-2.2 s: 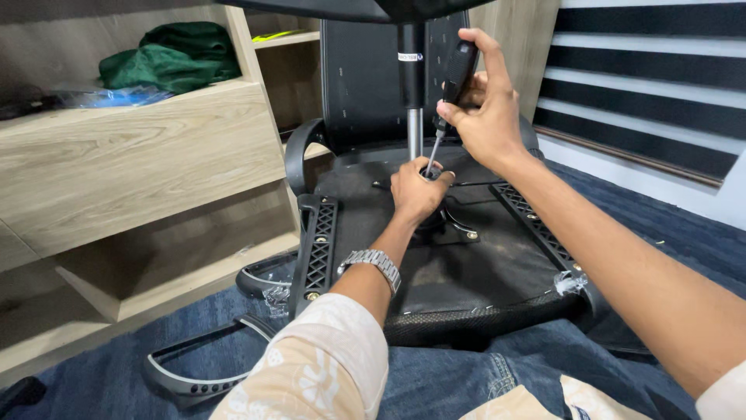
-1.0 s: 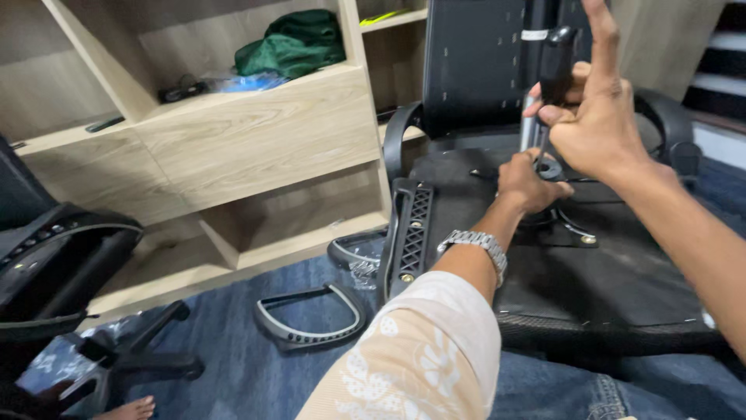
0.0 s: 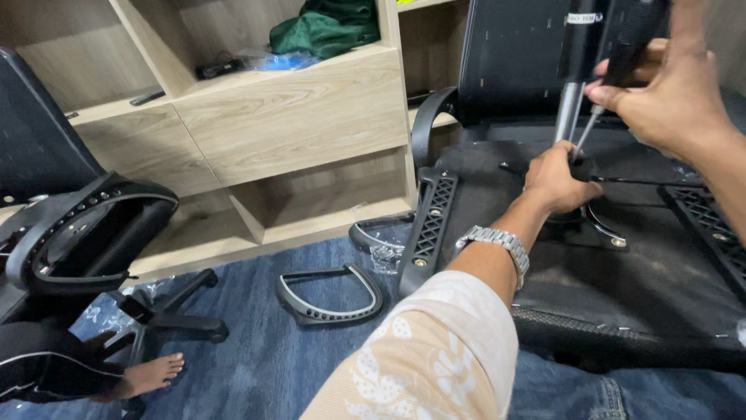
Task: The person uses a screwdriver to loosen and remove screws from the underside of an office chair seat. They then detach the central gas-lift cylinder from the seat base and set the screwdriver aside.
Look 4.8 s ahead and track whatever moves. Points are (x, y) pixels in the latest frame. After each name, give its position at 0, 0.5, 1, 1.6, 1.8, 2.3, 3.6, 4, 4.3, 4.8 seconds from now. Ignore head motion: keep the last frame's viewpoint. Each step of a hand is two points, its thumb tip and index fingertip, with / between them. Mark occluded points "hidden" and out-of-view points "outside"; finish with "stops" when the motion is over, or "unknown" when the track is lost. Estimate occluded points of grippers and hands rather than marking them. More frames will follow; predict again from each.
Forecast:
black-handled screwdriver: (611, 79) (608, 87) (610, 85) (614, 79) (618, 76) (606, 76) (628, 79) (633, 79) (621, 81) (623, 80)
left hand: (599, 192)/(574, 155) (600, 193)/(574, 156) (602, 192)/(578, 156) (609, 191)/(579, 161) (609, 188)/(579, 157) (610, 189)/(585, 166) stops
right hand: (601, 89)/(644, 7) (603, 89)/(634, 23) (596, 91)/(640, 15) (597, 88)/outside (592, 90)/outside (589, 85)/outside (625, 75)/outside (623, 68)/outside (622, 56)/(651, 19) (617, 45)/(649, 17)

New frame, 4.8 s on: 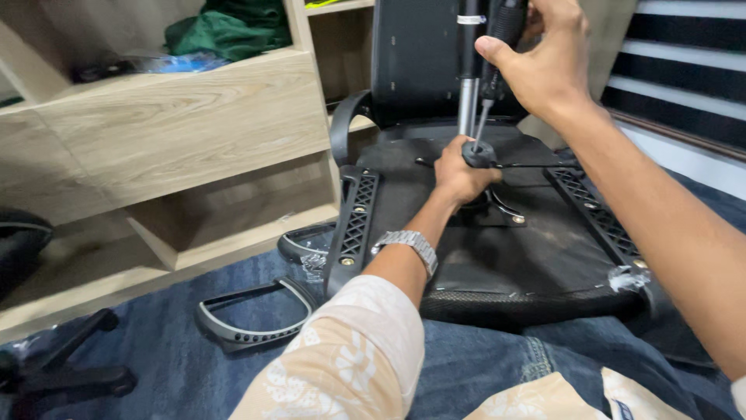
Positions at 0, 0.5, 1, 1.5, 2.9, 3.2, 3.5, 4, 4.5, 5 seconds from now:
black-handled screwdriver: (494, 73) (504, 76) (519, 74) (519, 73) (550, 57) (557, 74) (563, 86) (532, 135) (535, 143) (540, 147)
black round tension knob: (478, 159) (475, 159) (480, 159) (479, 159) (479, 153) (491, 136) (495, 141) (487, 145) (477, 164) (483, 163)
left hand: (500, 176)/(479, 152) (500, 176)/(480, 154) (503, 178)/(487, 160) (502, 172)/(482, 156) (502, 165)/(485, 142) (510, 142)/(488, 127) (505, 171)/(507, 145) (507, 153)/(473, 136) (483, 196)/(491, 168) (505, 163)/(476, 151)
right hand: (486, 43)/(506, 19) (495, 38)/(514, 20) (511, 35)/(526, 8) (507, 29)/outside (572, 4)/(572, 3) unknown

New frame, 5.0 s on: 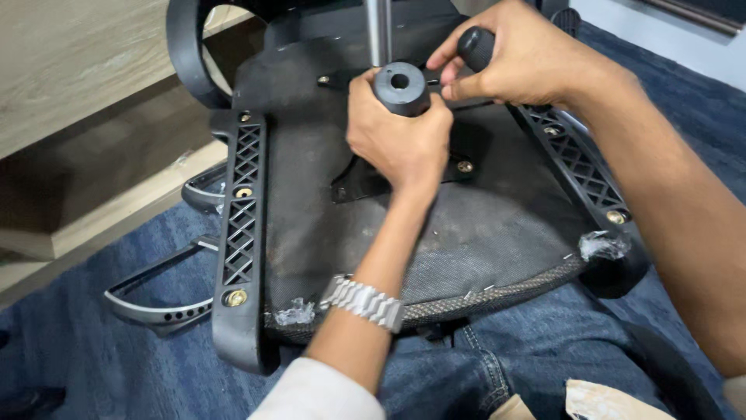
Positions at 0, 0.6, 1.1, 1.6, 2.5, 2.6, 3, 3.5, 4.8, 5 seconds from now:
black-handled screwdriver: (490, 63) (499, 68) (498, 65) (448, 33) (449, 230) stops
black round tension knob: (401, 92) (396, 91) (398, 84) (376, 78) (371, 90) (368, 101) (388, 102) (390, 92) (385, 87) (378, 84)
left hand: (434, 88)/(386, 73) (439, 110)/(403, 64) (429, 118)/(410, 75) (421, 101)/(367, 65) (367, 156)/(334, 80) (365, 158)/(336, 91) (373, 167)/(334, 79) (373, 168)/(303, 75) (370, 163)/(314, 111) (367, 162)/(315, 115)
right hand: (448, 95)/(436, 68) (456, 107)/(443, 79) (438, 105)/(418, 51) (388, 62)/(400, 40) (388, 40)/(436, 67) (332, 64)/(390, 89) (377, 137)/(398, 113) (366, 122)/(402, 92) (420, 112)/(379, 80) (386, 123)/(374, 72)

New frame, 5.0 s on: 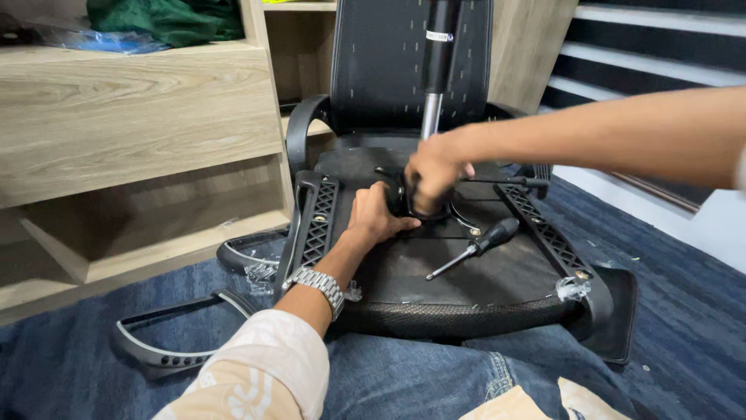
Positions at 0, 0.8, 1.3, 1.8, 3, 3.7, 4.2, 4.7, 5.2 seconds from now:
left hand: (416, 227)/(385, 195) (417, 230)/(388, 198) (417, 231)/(392, 213) (418, 230)/(392, 216) (418, 229)/(393, 217) (417, 228)/(394, 219) (417, 223)/(398, 213) stops
right hand: (434, 203)/(428, 176) (429, 202)/(425, 177) (441, 211)/(444, 193) (409, 186)/(439, 178) (418, 180)/(422, 169) (416, 188)/(433, 163) (411, 175)/(445, 159) (418, 190)/(428, 167) (416, 178)/(434, 164)

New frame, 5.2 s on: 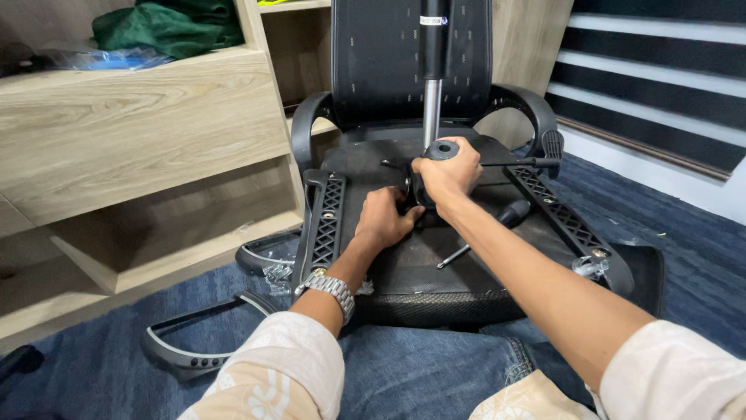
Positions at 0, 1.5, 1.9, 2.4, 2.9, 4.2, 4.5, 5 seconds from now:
left hand: (421, 211)/(402, 203) (421, 212)/(401, 208) (421, 212)/(403, 207) (421, 211)/(402, 208) (421, 209)/(403, 205) (424, 210)/(407, 183) (422, 213)/(409, 192) (432, 200)/(410, 173)
right hand: (417, 166)/(435, 150) (418, 162)/(433, 153) (423, 187)/(413, 150) (417, 172)/(432, 148) (423, 175)/(427, 154) (416, 169)/(439, 151) (436, 194)/(426, 148) (432, 187)/(446, 147)

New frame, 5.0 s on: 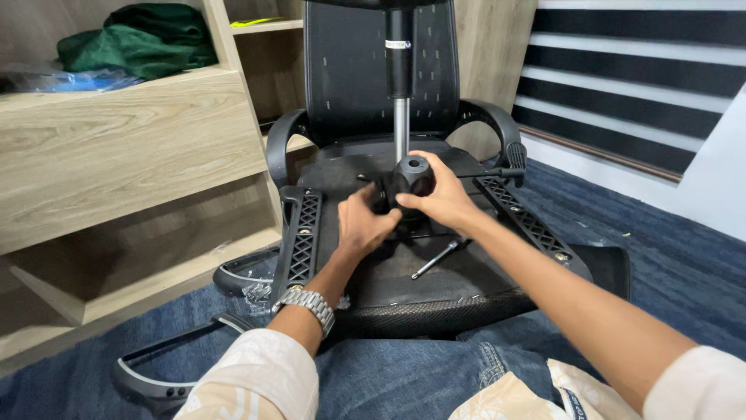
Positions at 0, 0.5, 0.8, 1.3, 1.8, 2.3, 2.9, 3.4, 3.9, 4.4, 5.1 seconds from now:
left hand: (403, 211)/(381, 185) (424, 182)/(397, 165) (420, 183)/(403, 164) (418, 188)/(395, 165) (410, 189)/(402, 161) (412, 186)/(405, 160) (414, 190)/(400, 167) (419, 186)/(397, 173) (405, 187)/(394, 167) (411, 190)/(393, 176) (416, 193)/(396, 166)
right hand: (402, 198)/(413, 159) (416, 179)/(406, 156) (410, 179)/(416, 154) (416, 185)/(401, 160) (408, 185)/(402, 164) (405, 183)/(408, 160) (402, 187)/(415, 167) (410, 194)/(395, 167) (400, 189)/(408, 165) (399, 191)/(397, 160) (400, 191)/(404, 162)

